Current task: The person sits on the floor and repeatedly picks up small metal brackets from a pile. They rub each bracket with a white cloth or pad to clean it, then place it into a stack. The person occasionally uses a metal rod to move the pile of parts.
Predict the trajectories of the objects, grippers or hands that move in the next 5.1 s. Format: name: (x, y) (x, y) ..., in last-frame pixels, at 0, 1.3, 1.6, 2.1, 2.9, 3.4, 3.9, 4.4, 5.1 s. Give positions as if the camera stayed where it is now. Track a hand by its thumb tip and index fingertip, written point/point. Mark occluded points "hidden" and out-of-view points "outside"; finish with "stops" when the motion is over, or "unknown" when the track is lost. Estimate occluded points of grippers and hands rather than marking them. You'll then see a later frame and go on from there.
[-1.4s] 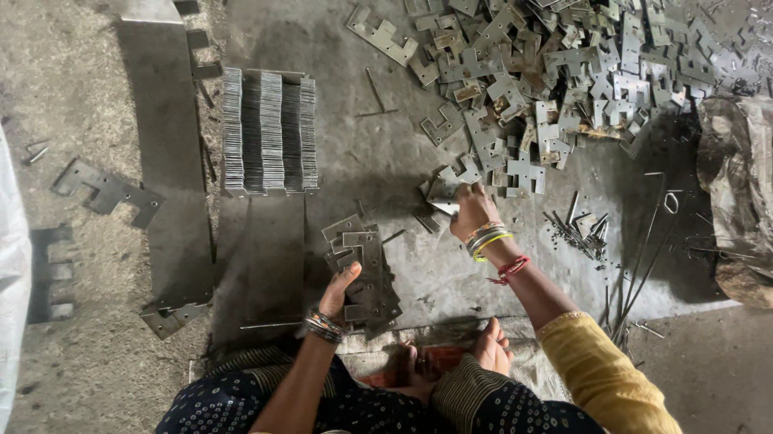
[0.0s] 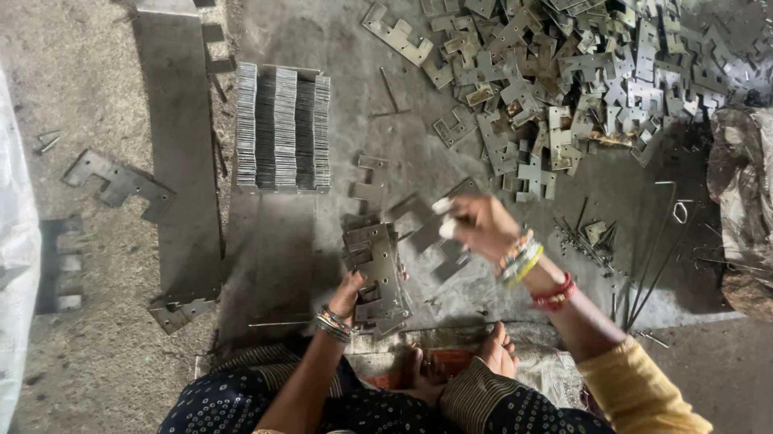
bunch of notched metal plates: (377, 277) (376, 274) (370, 280) (373, 254) (388, 237) (276, 214) (308, 229) (298, 214) (291, 209)
brownish notched metal plate: (367, 187) (367, 187) (367, 187) (367, 187) (367, 187) (367, 187) (420, 202) stops
left hand: (363, 270)/(381, 260) (368, 278)/(380, 261) (367, 285)/(371, 273) (394, 258)/(372, 226) (404, 236)/(384, 216) (292, 252)/(274, 203) (278, 247)/(287, 222) (275, 255)/(246, 174) (281, 229)/(223, 163)
right hand: (459, 225)/(446, 204) (445, 233)/(436, 220) (417, 236)/(409, 223) (418, 220)/(407, 202) (442, 285)/(457, 256) (388, 245)/(388, 224) (393, 237)/(391, 200) (332, 242)/(346, 188) (311, 225)/(354, 164)

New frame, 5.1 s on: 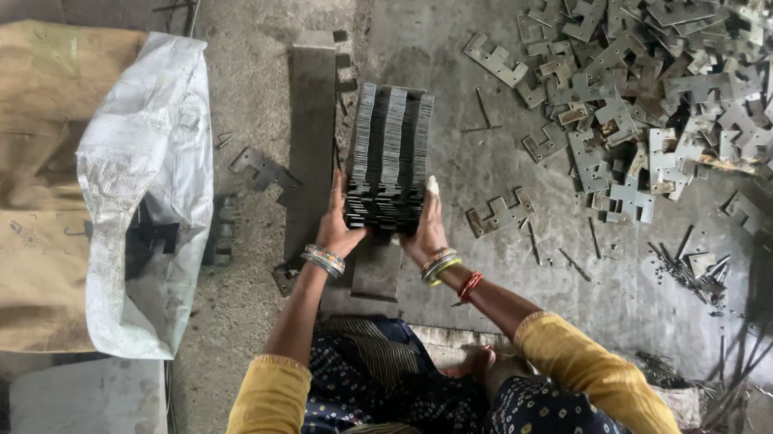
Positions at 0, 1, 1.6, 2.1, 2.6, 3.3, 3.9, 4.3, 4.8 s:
pair of hooked metal rods: (751, 347) (751, 347) (751, 347) (751, 347) (751, 347) (751, 347) (751, 347) (751, 347) outside
grey notched metal plate: hidden hidden (374, 229) (383, 228) (377, 210) stops
left hand: (374, 226)/(335, 169) (369, 228)/(329, 173) (330, 183)/(331, 164) (354, 254)/(345, 214) (351, 225)/(332, 201) (368, 223)/(335, 169) (374, 244)/(356, 222) (383, 245)/(370, 228) (374, 234)/(345, 206)
right hand: (398, 225)/(440, 173) (399, 233)/(428, 170) (396, 212)/(427, 164) (425, 244)/(442, 206) (427, 224)/(443, 200) (412, 233)/(432, 182) (628, 256)/(638, 240) (705, 365)/(732, 368) (720, 310)/(754, 303)

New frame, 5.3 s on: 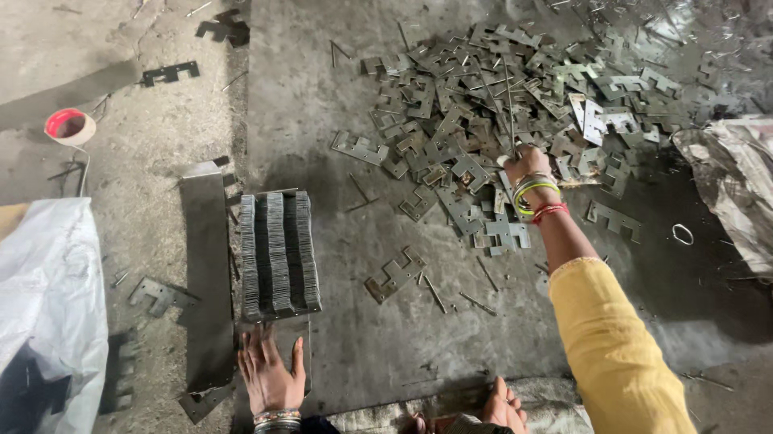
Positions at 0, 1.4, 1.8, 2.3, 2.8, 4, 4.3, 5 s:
pair of hooked metal rods: (502, 108) (517, 155) (527, 225) (512, 183) (487, 185) (451, 216) (463, 232) (511, 285)
left hand: (300, 340)/(266, 323) (305, 333)/(279, 319) (308, 331)/(284, 317) (312, 331)/(289, 319) (310, 330)/(290, 322) stops
right hand: (507, 164)/(519, 151) (532, 216)/(533, 203) (545, 307)/(548, 277) (530, 264)/(537, 238) (516, 254)/(517, 232) (502, 275)/(501, 254) (516, 301)/(518, 277) (584, 340)/(582, 323)

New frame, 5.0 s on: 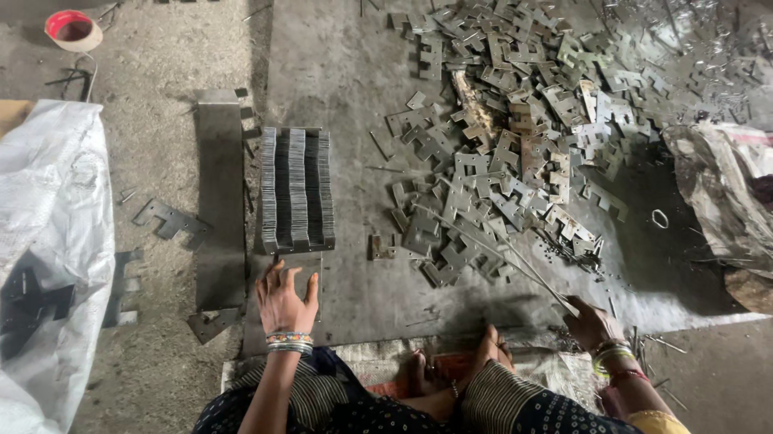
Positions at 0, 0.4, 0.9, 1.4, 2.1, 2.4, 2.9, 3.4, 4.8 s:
pair of hooked metal rods: (501, 257) (515, 195) (512, 237) (626, 248) (608, 306) (678, 268) (663, 271) (670, 232) (670, 232)
left hand: (315, 275)/(298, 269) (313, 275)/(296, 270) (321, 274)/(305, 267) (330, 276)/(314, 269) (330, 281)/(315, 272) (329, 282)/(313, 273) (329, 286)/(314, 277) (340, 291)/(333, 285) (365, 311)/(363, 304)
right hand: (562, 310)/(561, 296) (523, 244)/(528, 229) (535, 315)/(540, 293) (584, 305)/(602, 286) (580, 373)/(592, 347) (622, 313)/(643, 302) (615, 329)/(640, 315) (624, 283)/(627, 266) (577, 270)/(575, 244)

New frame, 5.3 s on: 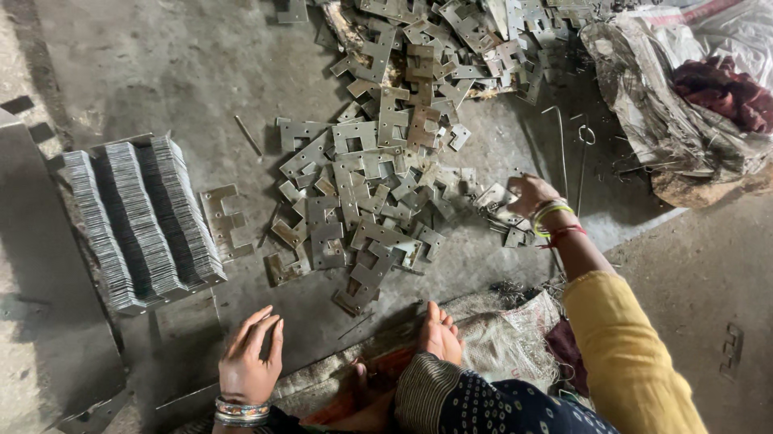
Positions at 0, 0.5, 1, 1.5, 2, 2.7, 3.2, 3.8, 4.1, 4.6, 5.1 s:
bunch of notched metal plates: hidden hidden hidden hidden hidden hidden hidden hidden hidden (313, 302) (332, 308)
grey notched metal plate: hidden hidden hidden (478, 264) (473, 266) (203, 68) stops
grey notched metal plate: hidden hidden hidden hidden hidden (489, 197) (487, 235) (513, 190) (393, 254) hidden hidden
left hand: (278, 324)/(274, 315) (279, 322)/(274, 314) (280, 323)/(274, 315) (279, 322)/(274, 316) (280, 323)/(275, 317) (282, 329)/(275, 323) (282, 330)/(277, 323) (312, 315)/(311, 307) (325, 291)/(329, 272) (279, 300)/(286, 286) (290, 293)/(302, 280)
right hand: (509, 208)/(507, 187) (483, 254)/(495, 235) (480, 282)/(491, 230) (501, 244)/(500, 224) (485, 277)/(488, 250) (504, 196)/(507, 192) (513, 242)/(509, 228) (521, 193)/(524, 183) (397, 257)/(396, 237) (375, 276)/(349, 268) (373, 259)/(363, 238)

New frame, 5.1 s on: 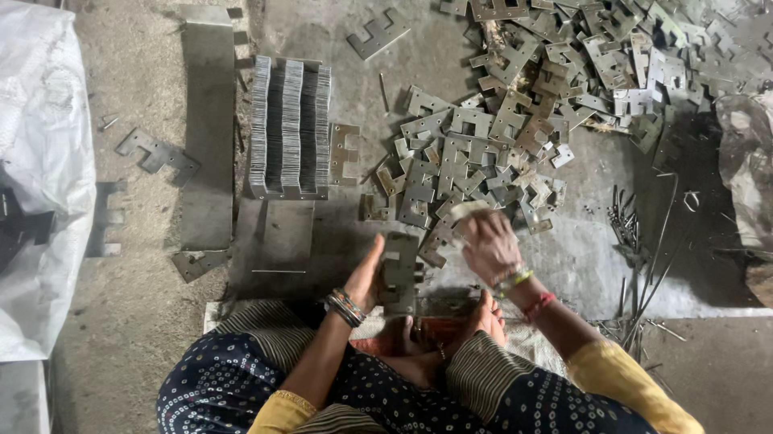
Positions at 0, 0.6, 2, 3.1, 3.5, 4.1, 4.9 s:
bunch of notched metal plates: (400, 272) (395, 265) (388, 251) (379, 247) (378, 252) (371, 254) (359, 254)
grey notched metal plate: hidden hidden hidden hidden hidden (449, 213) (420, 243)
left hand: (374, 243)/(381, 239) (370, 246)/(376, 231) (353, 231)/(386, 241) (336, 235)/(369, 229) (343, 233)/(356, 236) (342, 236)/(359, 241) (341, 242)/(348, 246)
right hand: (459, 240)/(460, 218) (452, 248)/(449, 224) (447, 281)/(430, 268) (409, 214)/(416, 189) (426, 197)/(449, 171) (462, 226)/(462, 210) (430, 274)/(441, 261)

